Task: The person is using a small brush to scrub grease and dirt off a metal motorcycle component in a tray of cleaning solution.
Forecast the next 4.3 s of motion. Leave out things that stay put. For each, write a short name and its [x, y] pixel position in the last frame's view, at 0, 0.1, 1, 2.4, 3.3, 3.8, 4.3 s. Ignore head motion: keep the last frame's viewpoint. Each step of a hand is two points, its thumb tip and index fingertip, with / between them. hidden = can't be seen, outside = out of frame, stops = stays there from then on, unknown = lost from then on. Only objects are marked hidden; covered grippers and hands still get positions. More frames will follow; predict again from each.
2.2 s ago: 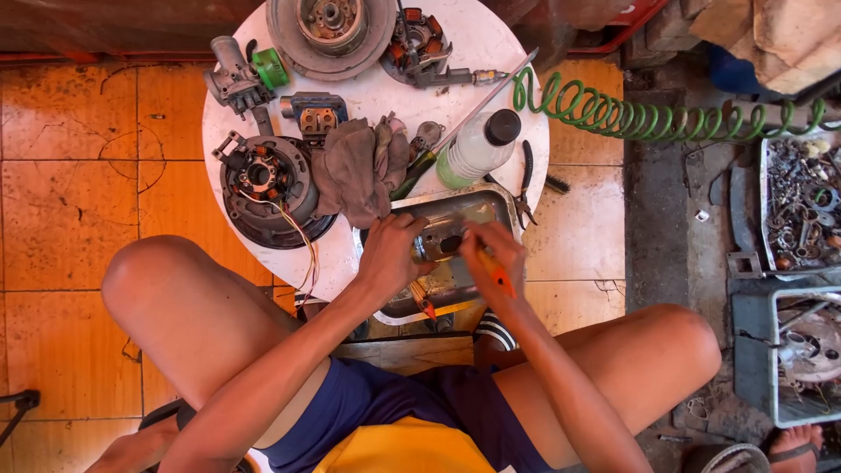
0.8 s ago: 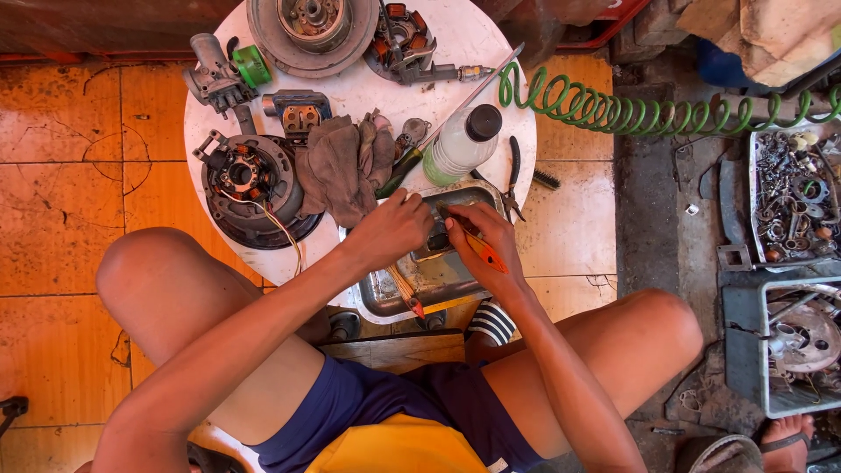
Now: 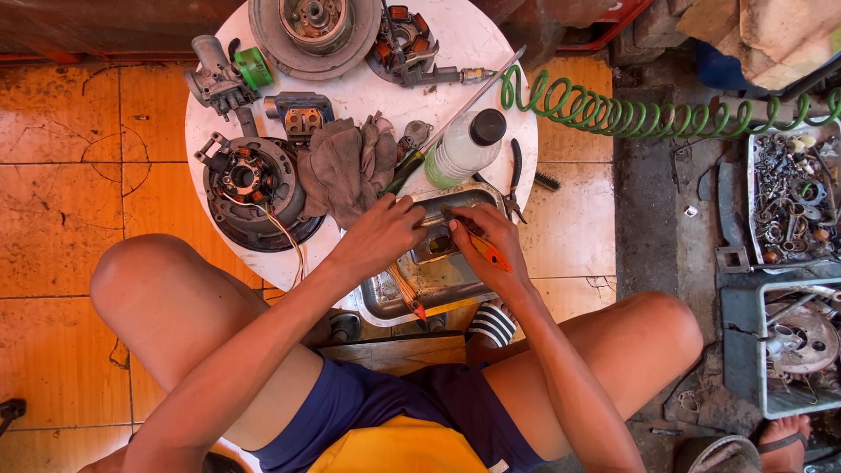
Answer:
orange-handled paintbrush: [482, 244] [481, 244] [476, 247] [464, 270] [476, 262] [473, 272] [475, 286]
left hand: [414, 232]/[412, 232] [414, 231]/[412, 232] [421, 225]/[419, 229] [424, 264]/[415, 222] [425, 269]/[415, 216] [423, 266]/[415, 217] [420, 262]/[412, 215]
right hand: [453, 220]/[451, 211] [452, 221]/[450, 212] [449, 225]/[447, 214] [436, 255]/[422, 249] [446, 248]/[434, 247] [444, 258]/[434, 254] [449, 262]/[437, 259]

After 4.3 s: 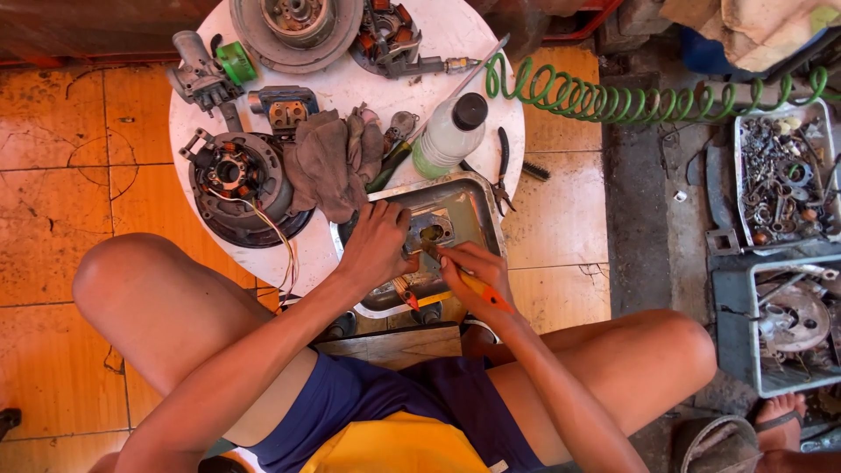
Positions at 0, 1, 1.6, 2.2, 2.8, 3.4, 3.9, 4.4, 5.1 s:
orange-handled paintbrush: [470, 280] [481, 288] [459, 289] [464, 301] [474, 292] [436, 300] [466, 275] [485, 276] [457, 294]
right hand: [444, 257]/[432, 254] [468, 259]/[459, 251] [440, 267]/[434, 263] [450, 269]/[445, 262] [460, 260]/[454, 253] [424, 271]/[420, 266] [446, 257]/[436, 252] [471, 256]/[464, 249] [435, 272]/[431, 265]

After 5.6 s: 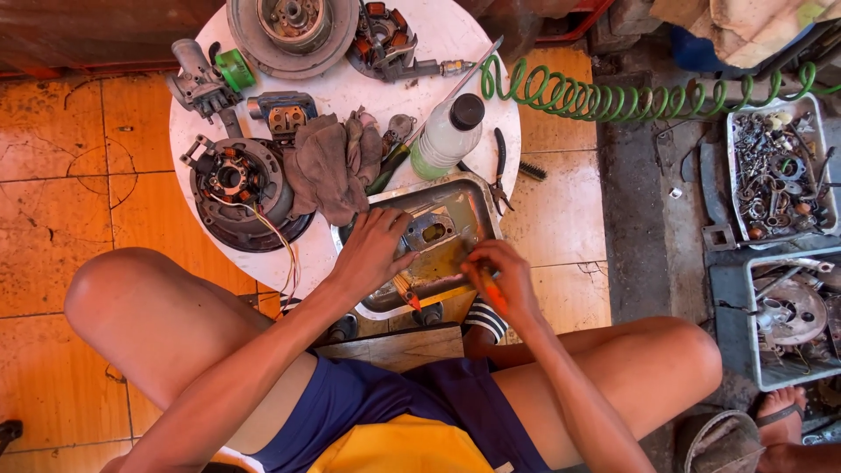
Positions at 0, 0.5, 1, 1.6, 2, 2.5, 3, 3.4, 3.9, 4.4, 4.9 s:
orange-handled paintbrush: [485, 276] [468, 264] [463, 264] [455, 271] [461, 261] [461, 263] [459, 260] [453, 272] [453, 277] [458, 270] [450, 274]
left hand: [413, 252]/[409, 218] [412, 257]/[403, 220] [411, 258]/[403, 220] [411, 259]/[403, 221] [411, 260]/[403, 221] [412, 260]/[402, 221] [411, 261]/[402, 222] [412, 261]/[401, 221] [415, 266]/[401, 226] [418, 269]/[400, 228] [420, 271]/[401, 227]
right hand: [468, 265]/[471, 257] [449, 250]/[446, 242] [444, 252]/[437, 242] [437, 257]/[428, 248] [440, 248]/[434, 240] [441, 249]/[434, 242] [443, 245]/[435, 237] [434, 257]/[426, 250] [433, 256]/[427, 251] [437, 250]/[429, 248] [431, 256]/[423, 251]

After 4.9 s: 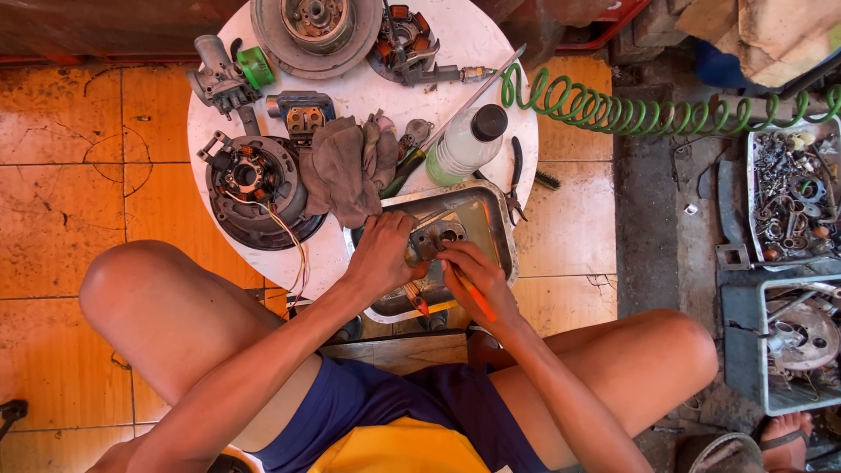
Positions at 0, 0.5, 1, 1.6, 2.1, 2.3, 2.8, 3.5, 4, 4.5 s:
orange-handled paintbrush: [461, 279] [459, 279] [458, 279] [472, 266] [473, 269] [461, 276] [461, 275] [475, 269] [465, 292] [462, 286]

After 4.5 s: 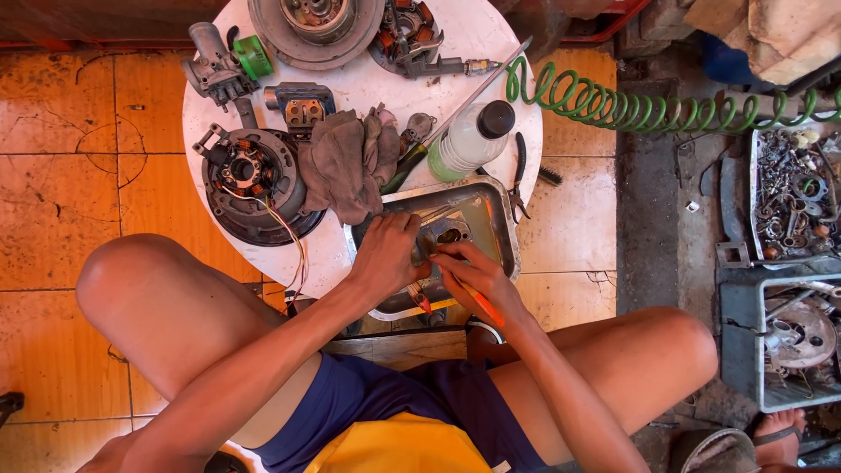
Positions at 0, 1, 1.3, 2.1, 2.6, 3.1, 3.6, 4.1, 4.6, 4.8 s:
orange-handled paintbrush: [464, 284] [514, 264] [463, 277] [465, 283] [457, 276] [458, 279] [455, 272] [456, 269] [497, 247] [494, 248]
left hand: [441, 276]/[417, 219] [430, 259]/[422, 217] [432, 259]/[423, 216] [430, 258]/[422, 214] [430, 257]/[425, 213] [433, 250]/[427, 209] [432, 250]/[426, 210] [433, 249]/[426, 206] [437, 253]/[430, 215] [434, 235]/[436, 218]
right hand: [443, 267]/[432, 259] [497, 238]/[490, 229] [448, 264]/[434, 255] [449, 275]/[437, 267] [440, 262]/[431, 253] [445, 264]/[433, 253] [440, 252]/[433, 242] [441, 252]/[433, 246] [478, 225]/[468, 221] [473, 225]/[465, 220]

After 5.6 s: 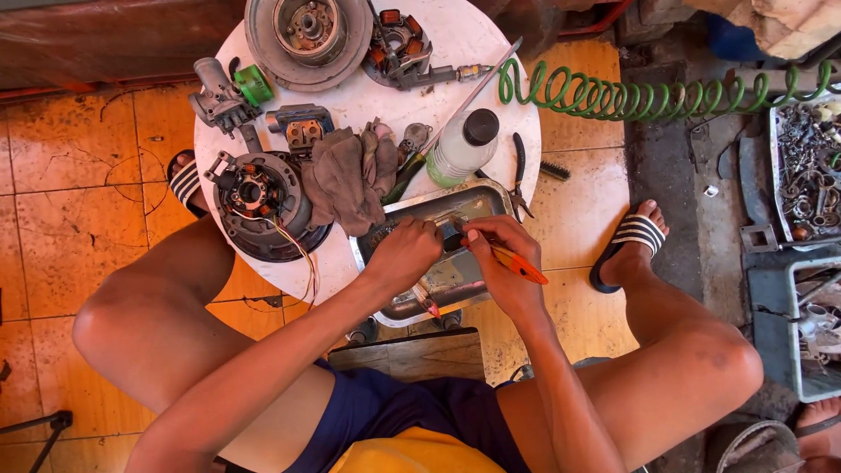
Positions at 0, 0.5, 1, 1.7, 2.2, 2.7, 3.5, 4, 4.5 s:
orange-handled paintbrush: [499, 255] [507, 256] [508, 255] [498, 259] [476, 271] [469, 271] [467, 236] [447, 215] [435, 218]
small metal carburetor part with oval opening: [447, 236] [452, 237] [448, 240] [444, 238] [439, 235] [438, 236] [433, 241] stops
left hand: [426, 240]/[430, 233] [424, 236]/[427, 239] [428, 232]/[428, 223] [414, 258]/[412, 223] [429, 265]/[423, 221] [426, 268]/[423, 224] [427, 267]/[421, 227] [432, 268]/[416, 231] [436, 272]/[417, 235]
right hand: [471, 231]/[464, 227] [480, 231]/[472, 229] [482, 230]/[474, 228] [484, 249]/[480, 247] [449, 246]/[441, 242] [442, 245]/[436, 246] [444, 213]/[441, 227] [423, 193]/[443, 217] [411, 201]/[436, 222]

